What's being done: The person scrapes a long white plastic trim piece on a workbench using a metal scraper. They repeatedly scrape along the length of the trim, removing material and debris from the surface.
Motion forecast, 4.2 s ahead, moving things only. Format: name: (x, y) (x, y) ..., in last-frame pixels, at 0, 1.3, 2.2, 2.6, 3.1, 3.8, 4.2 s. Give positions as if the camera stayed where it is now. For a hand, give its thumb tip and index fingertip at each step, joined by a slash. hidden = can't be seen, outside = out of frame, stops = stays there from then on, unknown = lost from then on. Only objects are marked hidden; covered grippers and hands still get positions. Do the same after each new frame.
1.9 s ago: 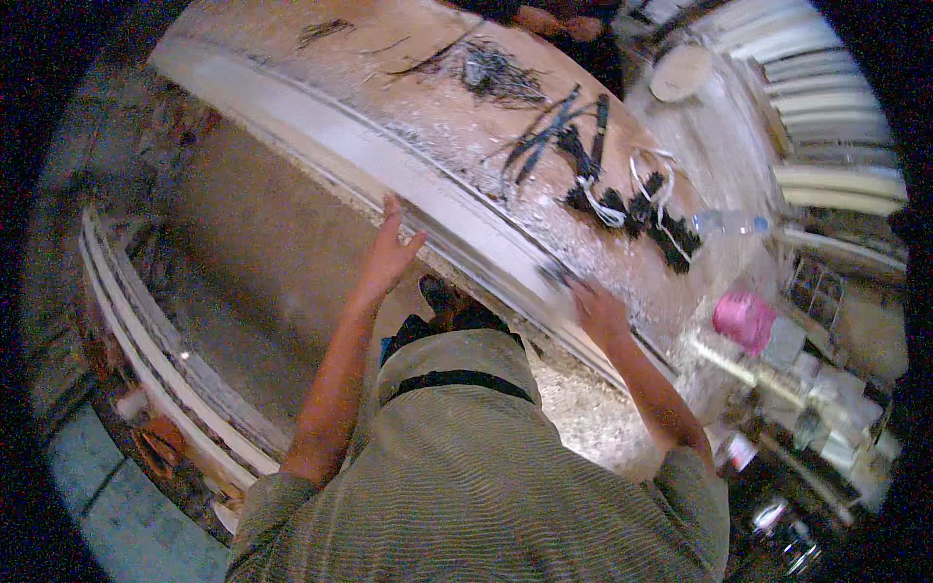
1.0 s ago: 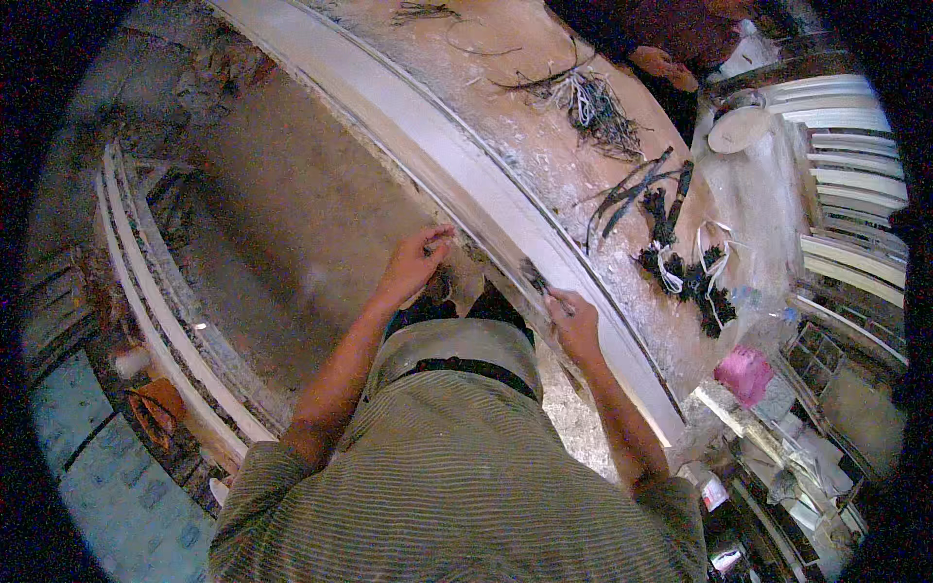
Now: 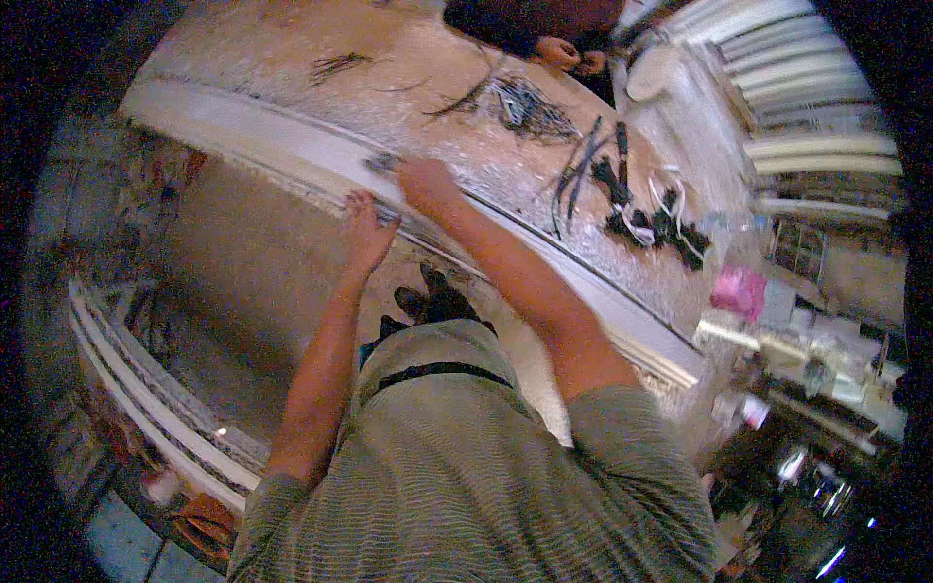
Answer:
metal scraper: (388, 166) (563, 248) (356, 154) (293, 128) (319, 127) (310, 126) (221, 96)
left hand: (398, 216)/(359, 186) (389, 231)/(370, 193) (287, 170)/(259, 150) (275, 178)/(259, 151) (256, 165)/(250, 154) (250, 149)/(237, 132) (242, 153)/(241, 134)
right hand: (406, 181)/(398, 173) (571, 259)/(572, 254) (381, 171)/(365, 154) (302, 141)/(299, 131) (322, 144)/(327, 131) (317, 135)/(317, 125) (231, 104)/(237, 98)

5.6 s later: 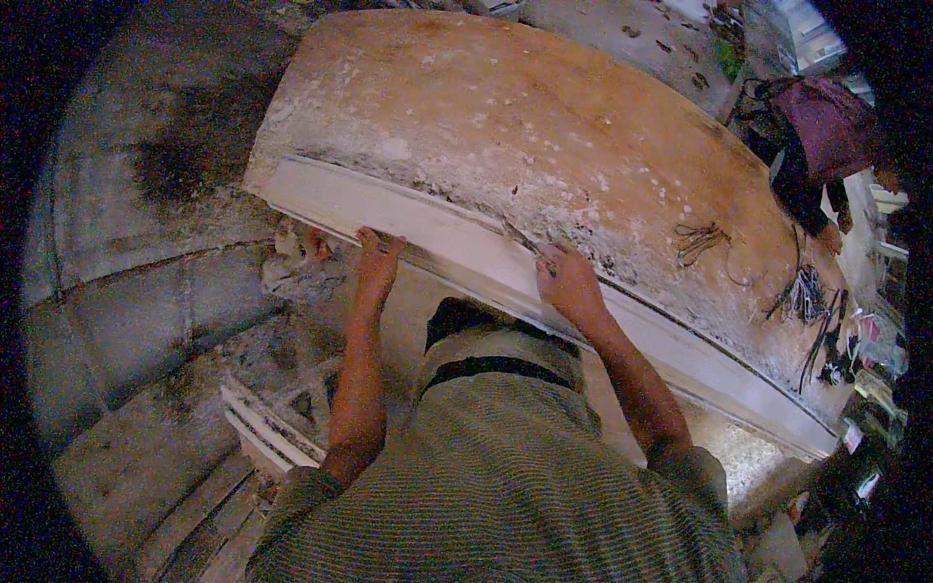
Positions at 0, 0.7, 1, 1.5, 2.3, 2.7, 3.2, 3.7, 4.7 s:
metal scraper: (526, 242) (514, 230) (487, 207) (563, 267) (444, 229) (451, 217) (367, 183) (371, 181) (332, 165)
left hand: (401, 238)/(361, 227) (403, 250)/(373, 230) (401, 252)/(378, 227) (401, 256)/(378, 230) (402, 255)/(376, 227) (407, 255)/(381, 227) (412, 254)/(382, 228) (381, 212)/(356, 202) (335, 242)/(322, 218)
right hand: (542, 266)/(545, 252) (534, 251)/(520, 234) (507, 226)/(499, 213) (587, 286)/(569, 266) (463, 240)/(457, 228) (478, 232)/(467, 218) (396, 194)/(394, 187) (387, 186)/(392, 176) (338, 178)/(343, 176)

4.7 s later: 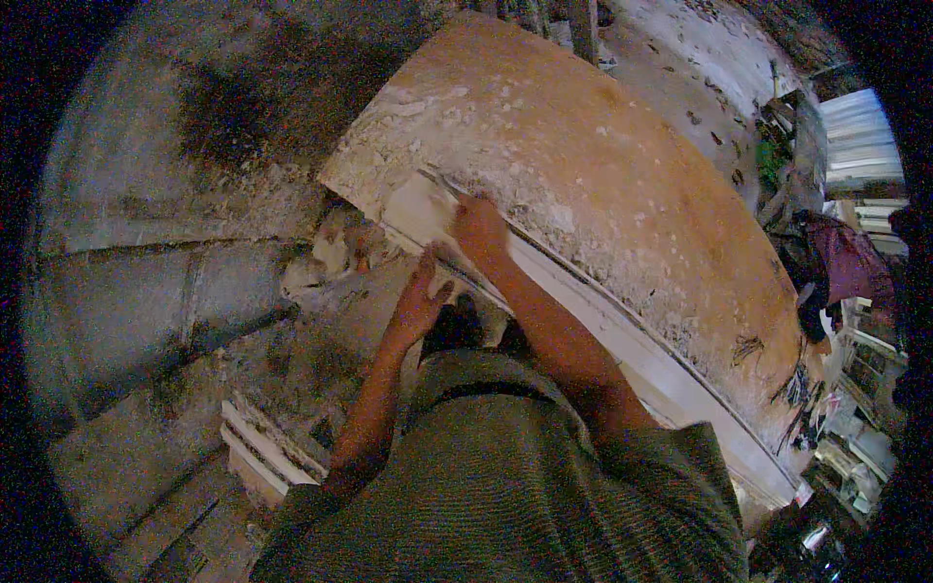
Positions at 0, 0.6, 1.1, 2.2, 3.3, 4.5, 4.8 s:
metal scraper: (452, 191) (417, 163) (454, 189) (490, 230) (512, 247) (623, 319) (657, 329)
left hand: (449, 286)/(429, 251) (360, 208)/(362, 182) (436, 194)/(452, 188) (467, 236)/(476, 224) (494, 244)/(518, 248) (599, 306)/(614, 306) (619, 343)/(642, 323)
right hand: (458, 210)/(460, 208) (420, 193)/(428, 194) (451, 272)/(487, 246) (553, 362)/(565, 354) (626, 393)/(634, 385) (620, 384)/(628, 376) (635, 336)/(638, 320)

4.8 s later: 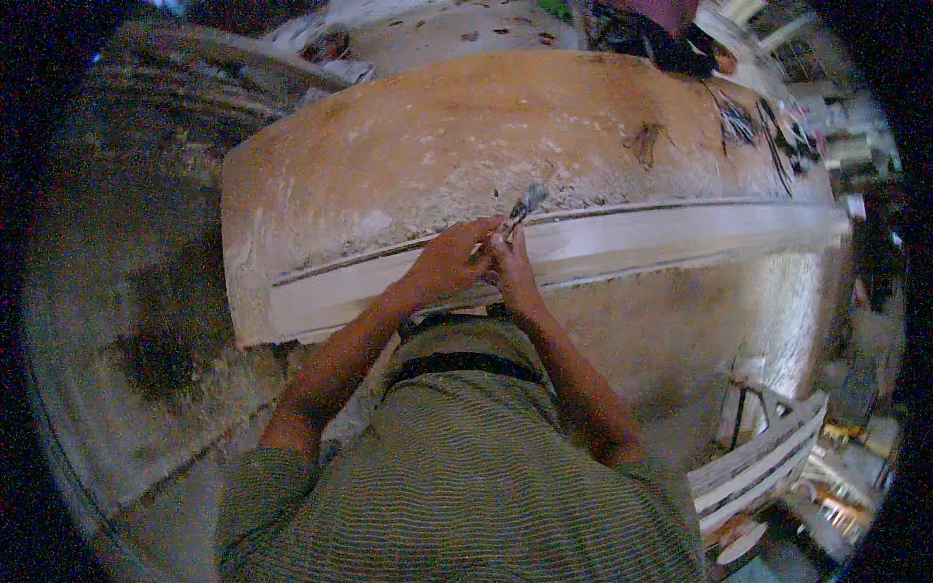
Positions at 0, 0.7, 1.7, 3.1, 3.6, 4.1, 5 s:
metal scraper: (518, 214) (375, 253) hidden hidden (244, 278) (250, 283) (262, 292)
left hand: (488, 256)/(494, 223) (328, 338)/(305, 327) (332, 325)/(306, 305) (334, 326)/(308, 305) (329, 326)/(306, 303) (327, 325)/(306, 304) (337, 318)/(316, 295)
right hand: (501, 238)/(505, 223) (403, 256)/(387, 248) (259, 267)/(262, 257) (263, 275)/(270, 262) (246, 276)/(253, 262) (261, 273)/(268, 260) (263, 285)/(267, 273)

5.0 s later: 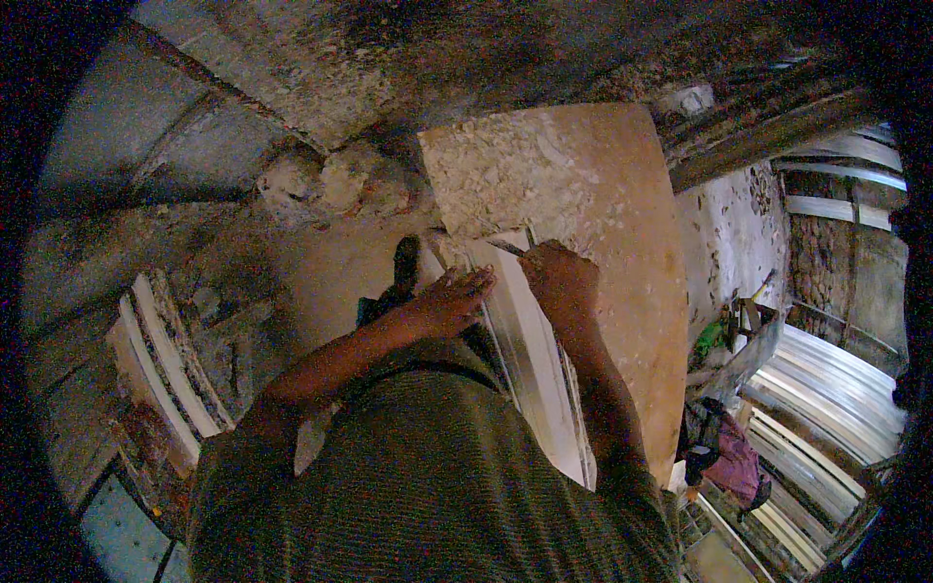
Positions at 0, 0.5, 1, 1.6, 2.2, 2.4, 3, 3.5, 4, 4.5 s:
metal scraper: (513, 249) (529, 258) (522, 260) (504, 248) (514, 256) (523, 250) (529, 224) (524, 251) (543, 240) (551, 217)
right hand: (529, 263)/(540, 260) (535, 276)/(540, 271) (532, 280)/(536, 278) (516, 271)/(524, 269) (530, 273)/(539, 267) (527, 271)/(536, 269) (540, 250)/(547, 251) (544, 269)/(551, 269) (548, 268)/(555, 266) (560, 232)/(566, 232)

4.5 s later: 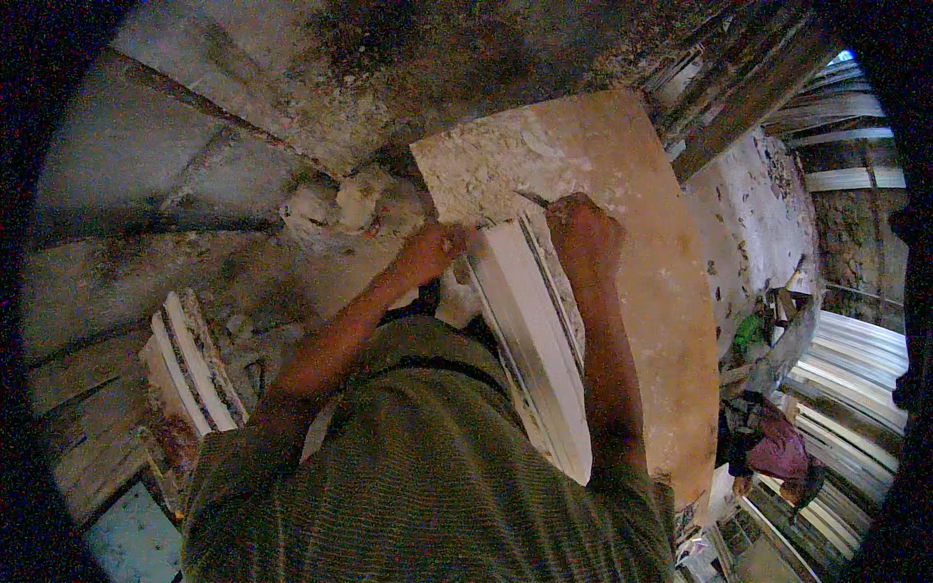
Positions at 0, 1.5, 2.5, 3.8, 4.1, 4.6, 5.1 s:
metal scraper: (539, 201) (503, 212) (500, 212) hidden hidden hidden (518, 337)
left hand: (465, 255)/(470, 241) (512, 297)/(505, 240) (509, 299)/(506, 241) (416, 245)/(415, 237) (430, 237)/(432, 227) (426, 250)/(427, 241) (456, 298)/(463, 300)
right hand: (549, 215)/(558, 216) (525, 208)/(531, 209) (517, 216)/(521, 216) (480, 196)/(489, 187) (482, 195)/(490, 188) (493, 211)/(499, 206) (517, 356)/(522, 340)

